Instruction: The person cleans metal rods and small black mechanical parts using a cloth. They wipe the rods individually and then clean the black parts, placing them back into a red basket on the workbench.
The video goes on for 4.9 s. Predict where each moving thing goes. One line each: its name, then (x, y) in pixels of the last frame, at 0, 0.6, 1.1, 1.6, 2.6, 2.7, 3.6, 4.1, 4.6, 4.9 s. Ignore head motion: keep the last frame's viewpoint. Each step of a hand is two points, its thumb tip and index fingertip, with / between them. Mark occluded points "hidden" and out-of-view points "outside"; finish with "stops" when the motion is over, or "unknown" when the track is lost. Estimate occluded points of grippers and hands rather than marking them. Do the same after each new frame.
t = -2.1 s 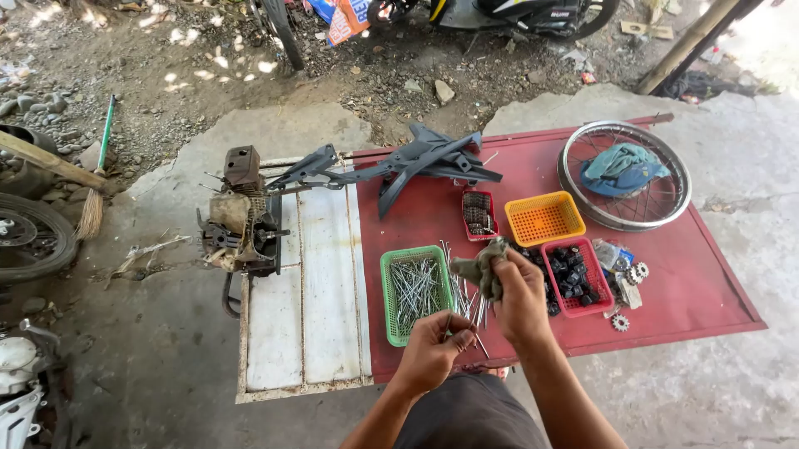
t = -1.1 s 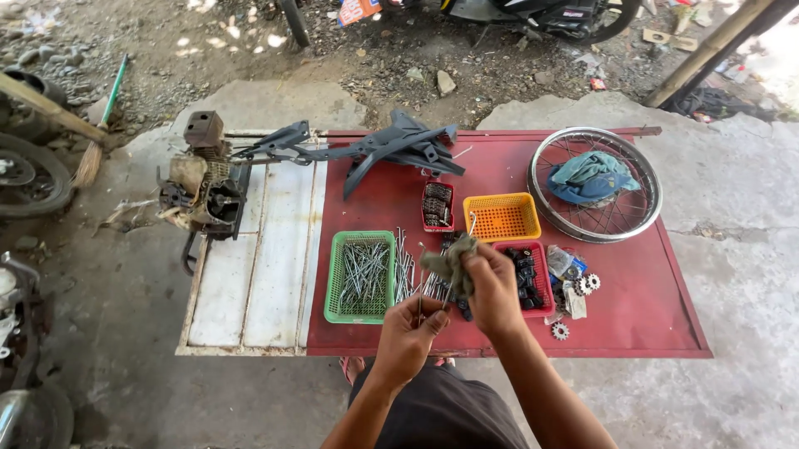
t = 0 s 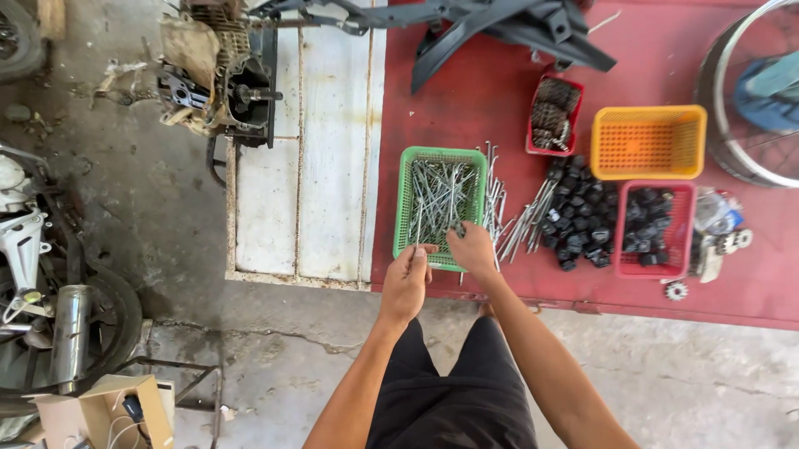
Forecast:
olive green cloth: (459, 229) (480, 236) (651, 282) outside (677, 433) outside (744, 377) outside (642, 400) (557, 361)
single metal spoke: (418, 234) (495, 265) (609, 310) (765, 355) (597, 400) (600, 402) outside (779, 329) (688, 332) (626, 305)
left hand: (418, 251)/(437, 251) (469, 254)/(485, 267) (583, 360)/(585, 344) (685, 393)/(683, 395) (541, 391)/(538, 402) (526, 385)/(526, 399) (683, 391)/(702, 398) (687, 394)/(690, 409) (562, 380)/(581, 398) (556, 374)/(534, 390)
right hand: (448, 233)/(454, 240) (493, 235)/(481, 226) (682, 274)/(662, 275) outside (727, 425)/(669, 436) outside (768, 403)/(751, 330) outside (641, 439)/(618, 346) (547, 379)/(521, 360)

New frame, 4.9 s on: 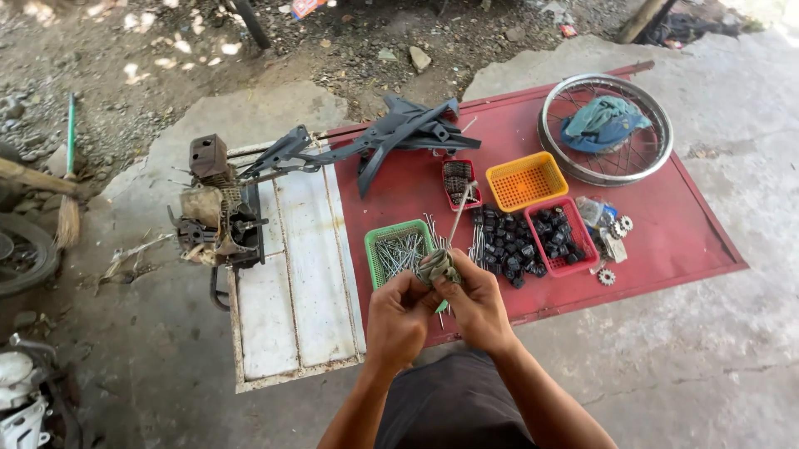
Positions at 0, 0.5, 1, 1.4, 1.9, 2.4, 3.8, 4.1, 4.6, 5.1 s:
olive green cloth: (436, 267) (489, 214) (532, 263) (561, 237) (495, 233) (471, 235) (532, 273) (504, 239) (433, 297) (443, 303)
single metal spoke: (454, 228) (479, 250) (542, 221) (557, 238) (488, 266) (458, 275) (535, 231) (500, 264) (451, 262) (433, 280)
left hand: (449, 287)/(441, 299) (471, 307)/(461, 312) (542, 287)/(534, 298) (558, 300)/(553, 312) (481, 331)/(490, 327) (444, 329)/(432, 334) (539, 304)/(532, 310) (495, 318)/(483, 327) (448, 330)/(440, 338) (434, 318)/(439, 321)
right hand: (434, 278)/(420, 275) (501, 221)/(481, 200) (542, 270)/(518, 267) (569, 245)/(551, 235) (508, 235)/(482, 227) (481, 245)/(453, 235) (545, 281)/(523, 280) (515, 241)/(492, 244) (442, 311)/(423, 305) (439, 306)/(430, 300)

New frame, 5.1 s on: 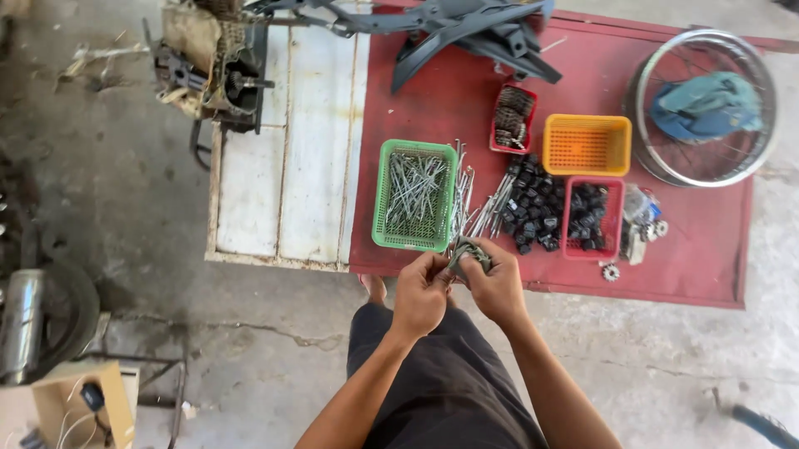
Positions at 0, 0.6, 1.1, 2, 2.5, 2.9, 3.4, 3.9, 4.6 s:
olive green cloth: (468, 257) (425, 221) (486, 242) (468, 236) (494, 224) (490, 202) (495, 195) (474, 219) (517, 197)
single metal spoke: (463, 224) (405, 207) hidden hidden hidden hidden hidden hidden hidden
bunch of metal spokes: (492, 208) (492, 208) (492, 195) (477, 196) (478, 190) (475, 186) (477, 183) (468, 185) (479, 188)
small black plastic part: hidden hidden hidden (461, 159) (461, 159) (461, 159) (461, 159) (461, 159) (481, 163)
left hand: (451, 269)/(457, 275) (406, 236)/(400, 233) (480, 229)/(474, 221) (459, 220)/(454, 220) (482, 217)/(472, 207) (482, 200)/(478, 200) (482, 197)/(477, 197) (473, 196)/(470, 197) (485, 172)/(475, 156)
right hand: (463, 259)/(453, 248) (422, 221)/(421, 219) (482, 241)/(487, 245) (465, 240)/(468, 230) (490, 229)/(495, 217) (491, 209)/(490, 193) (496, 201)/(494, 179) (469, 227)/(480, 216) (512, 199)/(521, 188)

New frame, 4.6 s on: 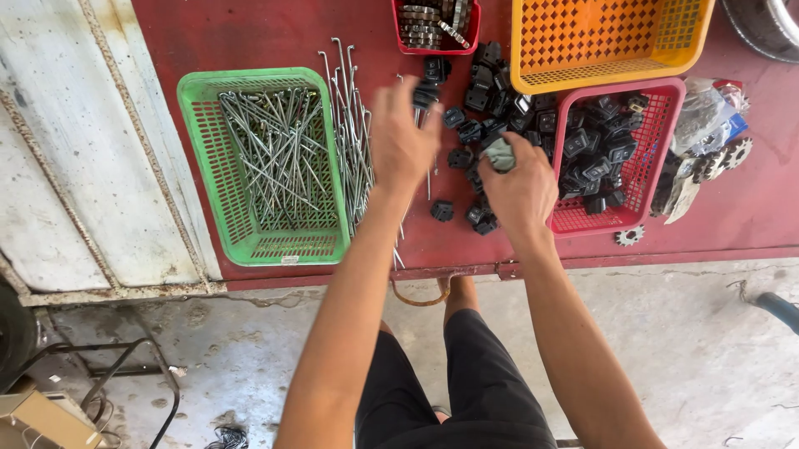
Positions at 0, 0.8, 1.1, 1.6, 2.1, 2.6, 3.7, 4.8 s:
olive green cloth: (498, 155) (431, 147) (432, 143) (448, 143) (453, 146) (450, 144) outside hidden
bunch of metal spokes: (426, 143) (417, 129) (415, 123) (417, 126) (415, 134) (399, 163) outside hidden
small black plastic part: (424, 95) (453, 124) (453, 124) (453, 124) (453, 124) (453, 124) hidden hidden
left hand: (436, 108)/(415, 78) (413, 150)/(411, 146) (419, 141)/(413, 136) (424, 150)/(415, 148) (417, 163)/(409, 151) (409, 174)/(422, 183) outside outside
right hand: (488, 160)/(507, 136) (448, 164)/(441, 158) (452, 161)/(444, 156) (460, 157)/(448, 141) (448, 155)/(450, 142) (430, 152)/(433, 150) outside unknown

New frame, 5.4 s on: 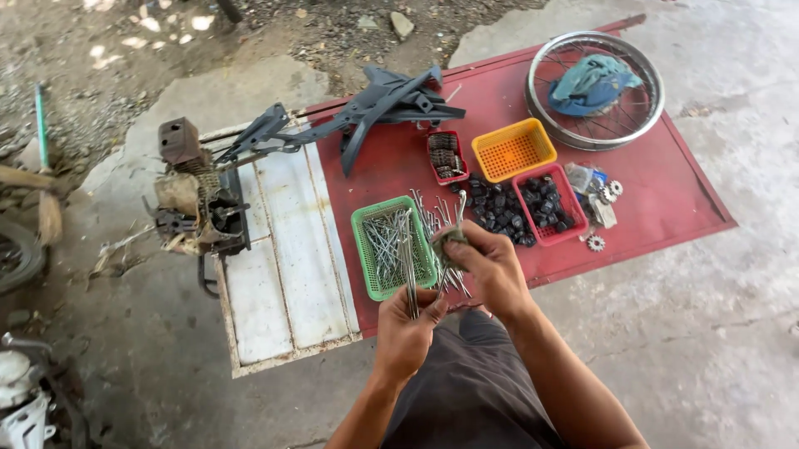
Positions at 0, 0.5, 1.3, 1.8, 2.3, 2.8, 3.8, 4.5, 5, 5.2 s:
olive green cloth: (447, 246) (504, 215) (552, 208) (467, 263) (484, 224) (468, 240) (472, 241) (433, 248) (485, 196) (500, 198)
bunch of metal spokes: (408, 264) (427, 249) (495, 236) (418, 245) (436, 269) (418, 227) (421, 233) (384, 239) (434, 245) (443, 230)
single metal spoke: (457, 231) (483, 245) (546, 202) (482, 213) (472, 265) (484, 196) (480, 196) (450, 221) (473, 236) (497, 214)
left hand: (444, 302)/(440, 305) (463, 291)/(459, 291) (544, 264)/(541, 265) (474, 282)/(458, 287) (457, 314)/(460, 317) (476, 265)/(460, 272) (478, 266)/(468, 271) (435, 289)/(421, 283) (456, 284)/(466, 283) (488, 270)/(484, 267)
right hand: (450, 246)/(432, 242) (520, 207)/(494, 205) (560, 217)/(527, 189) (475, 264)/(451, 264) (495, 220)/(466, 218) (475, 242)/(451, 242) (479, 244)/(457, 245) (439, 246)/(418, 252) (496, 190)/(467, 188) (511, 201)/(481, 195)

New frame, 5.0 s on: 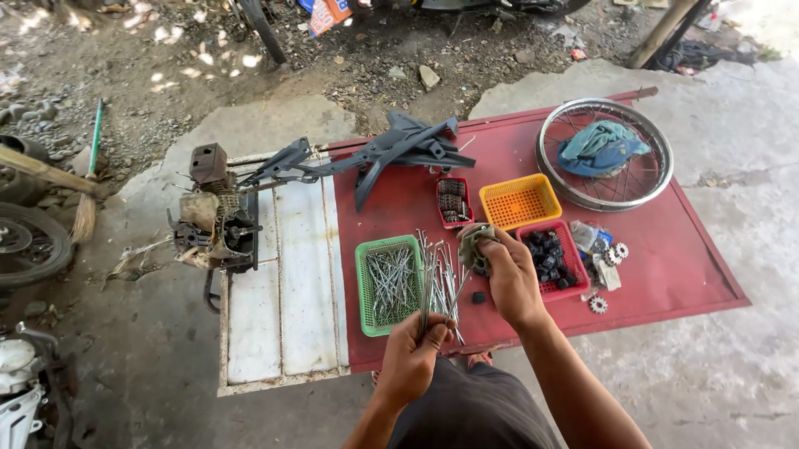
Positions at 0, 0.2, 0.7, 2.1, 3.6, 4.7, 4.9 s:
olive green cloth: (474, 247) (489, 250) (535, 237) (449, 247) (426, 280) (515, 205) (498, 252)
bunch of metal spokes: (426, 289) (435, 275) (478, 280) (408, 276) (393, 266) (469, 255) (454, 244)
single metal spoke: (462, 284) (487, 265) (523, 274) (438, 279) (431, 240) (501, 248) (510, 218)
left hand: (444, 330)/(454, 329) (477, 318)/(472, 315) (508, 314)/(514, 309) (425, 310)/(432, 314) (445, 302)/(434, 302) (488, 294)/(492, 291) (505, 282)/(495, 279)
right hand: (486, 243)/(458, 238) (500, 254)/(471, 246) (545, 234)/(516, 237) (456, 247)/(430, 244) (431, 281)/(411, 285) (525, 203)/(499, 194) (506, 253)/(482, 250)

